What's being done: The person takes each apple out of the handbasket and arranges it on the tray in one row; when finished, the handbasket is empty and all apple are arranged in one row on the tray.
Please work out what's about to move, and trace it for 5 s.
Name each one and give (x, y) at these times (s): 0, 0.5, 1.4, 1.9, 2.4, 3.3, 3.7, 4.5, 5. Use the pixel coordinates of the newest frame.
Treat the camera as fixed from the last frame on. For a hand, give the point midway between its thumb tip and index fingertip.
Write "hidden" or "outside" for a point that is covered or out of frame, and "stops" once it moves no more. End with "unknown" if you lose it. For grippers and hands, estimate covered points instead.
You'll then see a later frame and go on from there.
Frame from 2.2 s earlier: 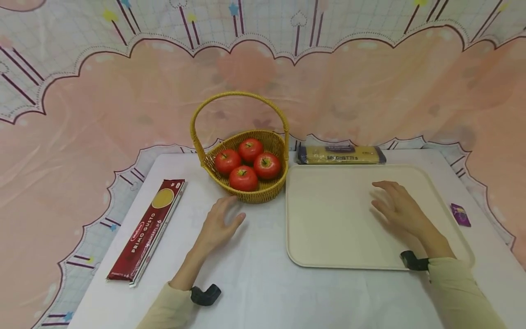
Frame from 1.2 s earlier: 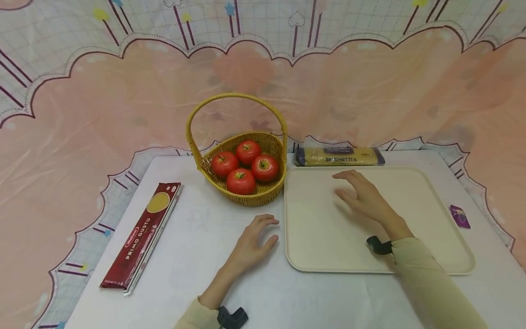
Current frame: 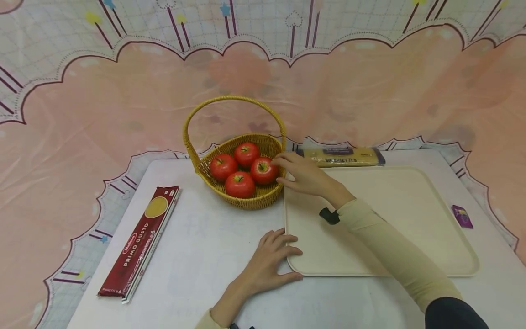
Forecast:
red apple: (264, 171) (264, 171) (263, 172) (263, 172) (260, 170) (265, 172) (268, 173) (289, 169) (296, 169)
left hand: (296, 265) (297, 265) (297, 265) (297, 265) (296, 266) (296, 265) (296, 264) (287, 229) (284, 225)
right hand: (269, 173) (255, 175) (250, 177) (249, 175) (247, 172) (254, 172) (259, 172) (281, 167) (287, 166)

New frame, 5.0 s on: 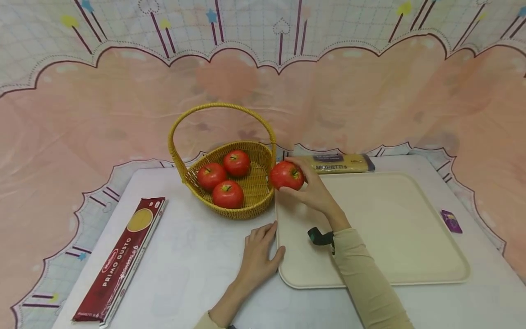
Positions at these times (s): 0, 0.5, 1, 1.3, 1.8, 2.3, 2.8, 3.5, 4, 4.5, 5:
red apple: (287, 176) (293, 177) (297, 178) (297, 179) (299, 182) stops
right hand: (277, 174) (282, 173) (284, 174) (284, 175) (287, 177) (287, 179) (286, 181) (287, 170) (271, 175) (253, 182) (242, 189)

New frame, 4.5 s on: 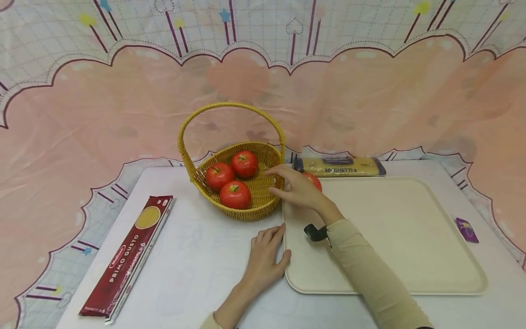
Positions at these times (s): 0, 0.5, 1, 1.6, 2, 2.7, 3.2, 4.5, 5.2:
red apple: (235, 196) (235, 196) (235, 196) (235, 196) (235, 196) (235, 196) (236, 195) (245, 181) (259, 182)
right hand: (262, 183) (250, 190) (244, 193) (238, 193) (235, 194) (230, 194) (231, 195) (237, 178) (253, 180)

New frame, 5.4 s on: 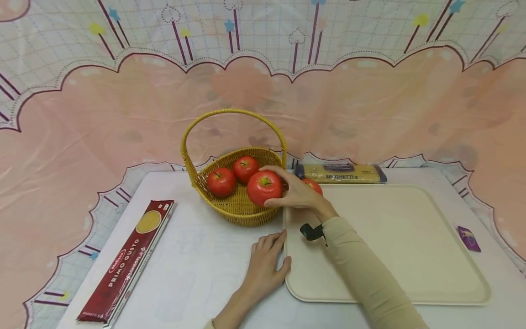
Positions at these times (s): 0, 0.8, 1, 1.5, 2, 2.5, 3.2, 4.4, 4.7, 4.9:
red apple: (264, 188) (275, 187) (277, 186) (282, 185) (288, 188) (295, 190) (306, 187) (328, 182) (333, 183) (336, 183)
left hand: (282, 243) (283, 244) (283, 243) (282, 243) (282, 243) (286, 248) (292, 259) stops
right hand: (257, 186) (268, 185) (270, 184) (275, 182) (281, 184) (289, 186) (299, 182) (321, 177) (325, 177) (329, 177)

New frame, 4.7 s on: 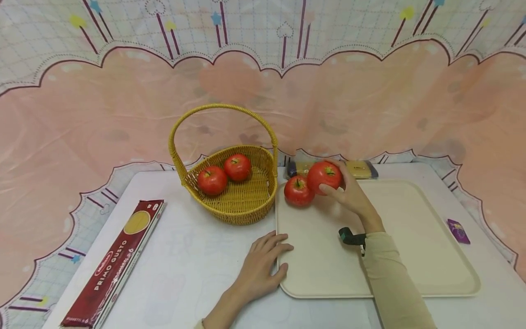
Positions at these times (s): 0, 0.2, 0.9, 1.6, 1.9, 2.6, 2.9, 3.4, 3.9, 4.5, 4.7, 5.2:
right hand: (317, 173) (320, 173) (323, 179) (320, 181) (321, 182) (321, 173) (315, 172) (294, 173) (278, 173) (260, 176) (256, 178) (245, 177)

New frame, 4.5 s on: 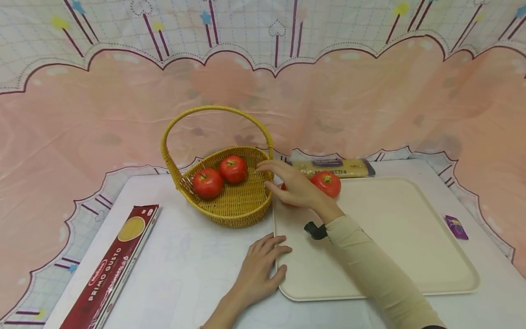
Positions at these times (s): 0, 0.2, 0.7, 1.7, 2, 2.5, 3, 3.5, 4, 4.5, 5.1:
right hand: (256, 178) (251, 180) (240, 179) (228, 174) (227, 172) (222, 167) (221, 167) stops

